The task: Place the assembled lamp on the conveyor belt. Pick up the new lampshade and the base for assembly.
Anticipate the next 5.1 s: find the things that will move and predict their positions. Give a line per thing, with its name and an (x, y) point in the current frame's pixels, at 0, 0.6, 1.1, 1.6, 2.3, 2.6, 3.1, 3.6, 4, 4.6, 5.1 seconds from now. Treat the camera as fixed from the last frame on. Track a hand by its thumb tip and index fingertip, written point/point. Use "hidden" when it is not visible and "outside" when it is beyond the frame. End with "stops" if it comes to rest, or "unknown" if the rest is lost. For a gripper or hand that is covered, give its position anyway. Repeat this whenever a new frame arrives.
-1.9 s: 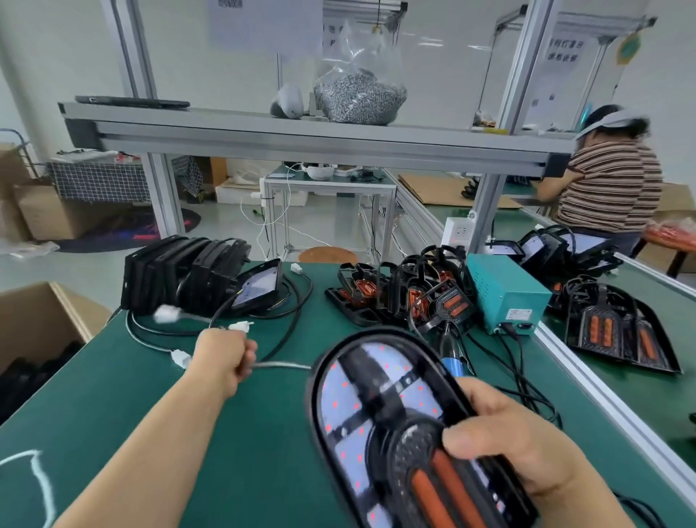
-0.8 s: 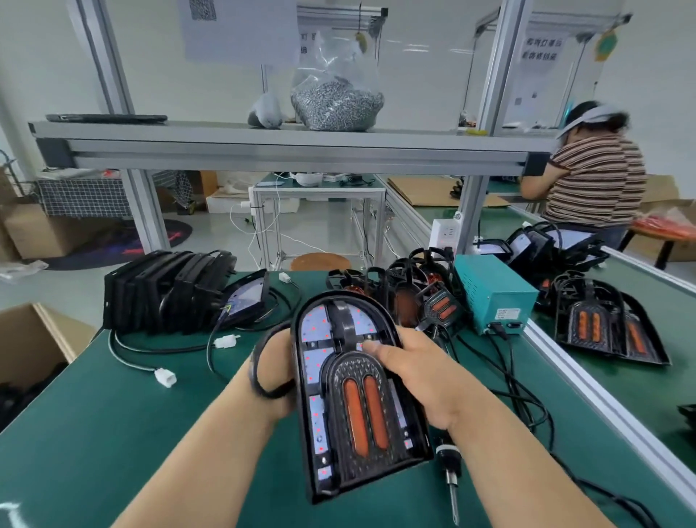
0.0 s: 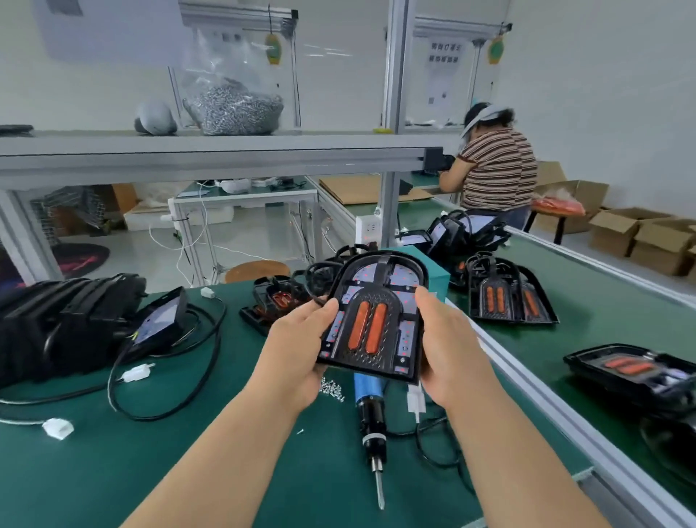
assembled black lamp with orange strips: (375, 316) outside outside outside outside hidden hidden hidden hidden hidden hidden
black lamp base with white LED board: (159, 321) (159, 321) (159, 321) (159, 321) (159, 321) (159, 321) (159, 315) (166, 315) (178, 320) (214, 354) (233, 367)
left hand: (337, 304)/(352, 302) (611, 312)/(627, 315) (691, 382)/outside (688, 370)/(690, 377) (502, 313)/(514, 319) (332, 317)/(336, 335) (188, 321)/(174, 318) (172, 330)/(175, 326) (160, 342)/(169, 337) (180, 385)/(190, 377) (137, 353)/(139, 339)
right hand: (413, 289)/(383, 304) outside outside outside (544, 317)/(521, 302) (346, 321)/(321, 323) (225, 354)/(193, 355) (221, 377)/(203, 374) (211, 370)/(213, 350) (190, 336)/(190, 368) (239, 356)/(221, 364)

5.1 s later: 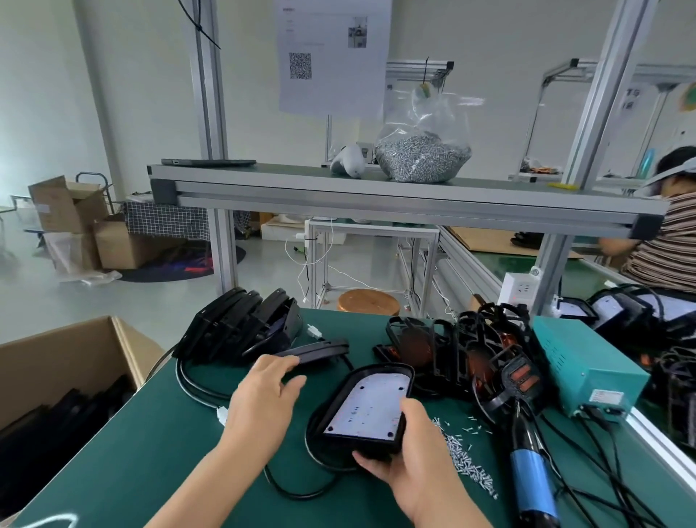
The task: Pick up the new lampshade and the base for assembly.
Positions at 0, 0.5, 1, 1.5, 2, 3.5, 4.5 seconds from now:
black lamp base with white LED board: (368, 408) (414, 403) (412, 406) (382, 414) (336, 431) (374, 511) (366, 485)
left hand: (300, 373)/(301, 359) (332, 415)/(326, 428) (322, 424)/(331, 418) (322, 458)/(329, 451) (288, 429)/(286, 418) (347, 418)/(311, 444) (293, 466)/(301, 456)
right hand: (389, 405)/(369, 408) (456, 396)/(421, 397) (450, 402)/(414, 404) (421, 414)/(395, 410) (339, 448)/(353, 424) (340, 415)/(345, 419) (411, 382)/(407, 381)

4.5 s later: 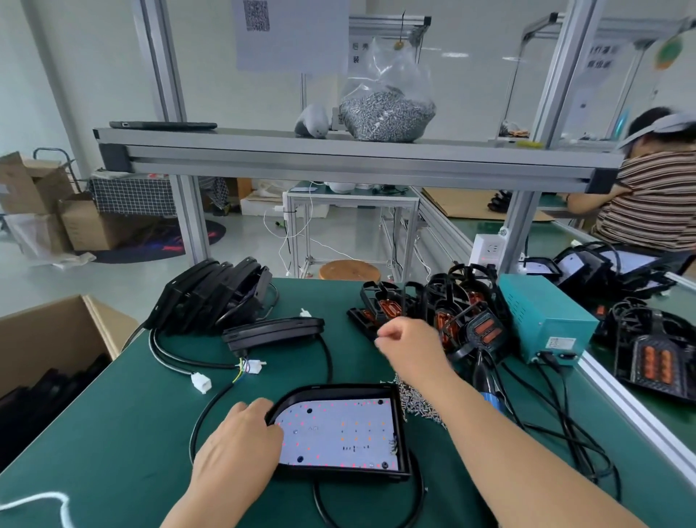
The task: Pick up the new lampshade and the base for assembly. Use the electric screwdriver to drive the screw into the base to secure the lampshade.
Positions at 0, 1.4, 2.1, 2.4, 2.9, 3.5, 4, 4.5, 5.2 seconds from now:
black lampshade frame with orange strips: (389, 305) (365, 309) (334, 384) (328, 379) (338, 411) (335, 421) (341, 427) (347, 415) (357, 419)
blue and black electric screwdriver: (490, 400) (490, 400) (490, 400) (490, 400) (490, 400) (490, 400) (490, 400) (488, 417) (517, 371)
left hand: (265, 420)/(274, 411) (355, 375)/(352, 336) (271, 370)/(275, 363) (264, 365)/(265, 359) (272, 386)/(279, 396) (270, 414)/(280, 401) (265, 420)/(274, 399) (275, 408)/(273, 387) (435, 468)/(426, 447)
right hand: (380, 338)/(376, 338) (338, 313)/(354, 305) (375, 330)/(372, 323) (369, 355)/(363, 349) (378, 387)/(374, 382) (339, 400)/(359, 378) (451, 377)/(479, 356) (465, 419)/(497, 375) (468, 359)/(481, 358)

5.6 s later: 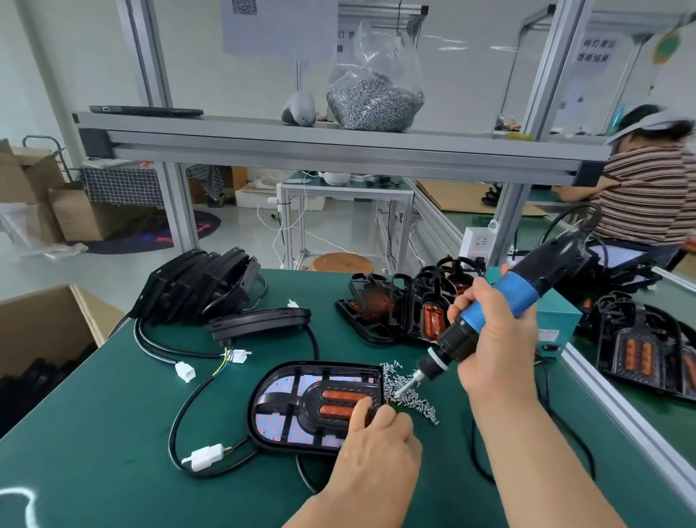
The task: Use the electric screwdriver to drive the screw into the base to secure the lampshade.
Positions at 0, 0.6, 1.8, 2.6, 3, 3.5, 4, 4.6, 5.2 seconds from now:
black lampshade frame with orange strips: (324, 403) (324, 403) (324, 403) (324, 403) (324, 403) (324, 403) (324, 403) (296, 398) (300, 398)
blue and black electric screwdriver: (500, 302) (452, 270) hidden hidden hidden hidden (242, 273) (242, 286) (247, 291)
small silver screw: hidden (341, 366) (315, 369) (311, 372) (307, 366) (309, 366) (299, 362) (278, 376) (280, 379)
left hand: (404, 526)/(402, 496) (337, 377)/(348, 367) (327, 368)/(336, 375) (322, 368)/(335, 379) (319, 364)/(330, 372) (324, 364)/(335, 371) (241, 351)/(258, 366) (273, 370)/(278, 388) (270, 370)/(274, 385)
right hand: (470, 280)/(494, 272) (452, 244)/(475, 223) (382, 244)/(407, 219) (364, 251)/(386, 227) (362, 248)/(381, 227) (360, 247)/(379, 223) (360, 248)/(393, 209) (304, 282)/(320, 275) (306, 287)/(322, 280)

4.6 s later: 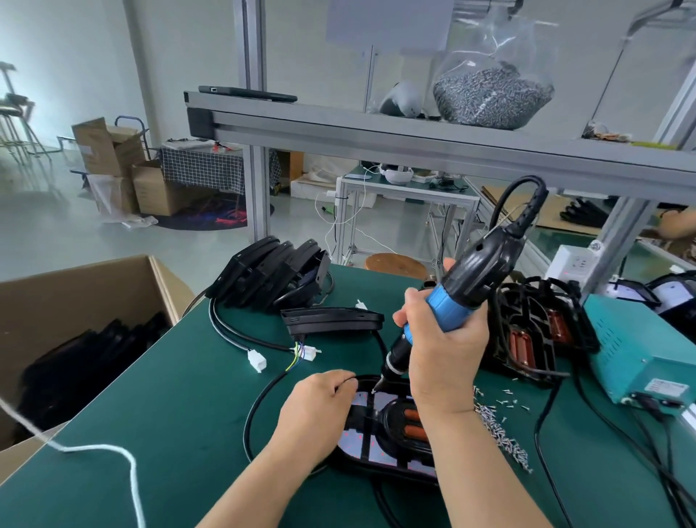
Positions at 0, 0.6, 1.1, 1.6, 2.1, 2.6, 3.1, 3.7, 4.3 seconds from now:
black lamp base with white LED board: (389, 431) (389, 430) (389, 431) (389, 431) (391, 433) (406, 441) (417, 440) stops
black lampshade frame with orange strips: (394, 421) (393, 421) (394, 420) (394, 420) (397, 423) (422, 434) (473, 455) stops
blue and black electric screwdriver: (444, 310) (444, 315) (445, 315) (435, 317) (440, 319) (499, 312) outside outside outside
left hand: (349, 377)/(353, 397) (346, 376)/(347, 392) (348, 374)/(349, 394) (348, 374)/(351, 396) (349, 379)/(344, 398) (348, 378)/(355, 397) (504, 408)/(486, 415) (507, 397)/(508, 392) (525, 405)/(521, 419)
right hand: (408, 291)/(428, 286) (410, 297)/(430, 292) (406, 294)/(434, 286) (399, 297)/(420, 290) (402, 298)/(427, 294) (462, 284)/(488, 280) (669, 343)/outside outside outside

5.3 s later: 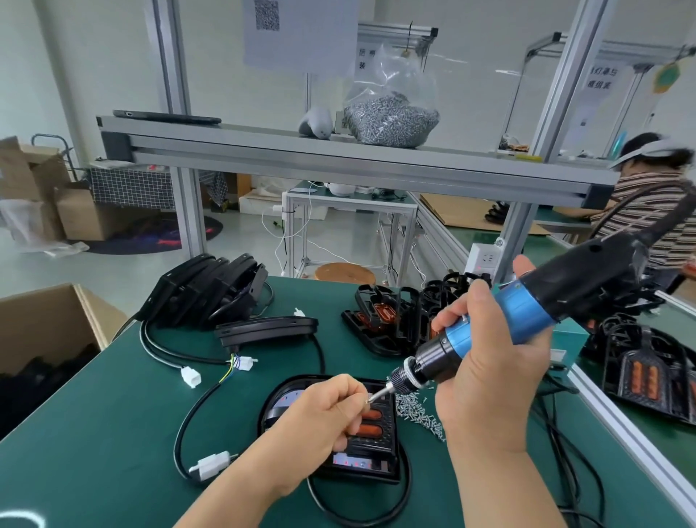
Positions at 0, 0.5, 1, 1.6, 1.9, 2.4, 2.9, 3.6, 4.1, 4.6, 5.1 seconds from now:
black lampshade frame with orange strips: (364, 425) (364, 425) (364, 425) (364, 425) (320, 420) (317, 426) (315, 428) (310, 425) (325, 428) (382, 416) (382, 416)
blue and black electric screwdriver: hidden hidden (478, 316) (429, 320) (393, 333) (364, 349) (358, 352) (348, 357) (377, 347) (548, 350) (593, 372)
small silver screw: (368, 402) (362, 398) (356, 402) (323, 408) (301, 424) (290, 437) (288, 442) hidden hidden hidden hidden
left hand: (358, 397)/(364, 419) (354, 397)/(360, 419) (351, 395)/(360, 417) (274, 365)/(272, 386) (298, 377)/(288, 376) (255, 410)/(279, 393) (256, 407)/(277, 395) (259, 409)/(277, 394) (275, 390)/(280, 406) (379, 380)/(376, 381) (443, 428)/(447, 421)

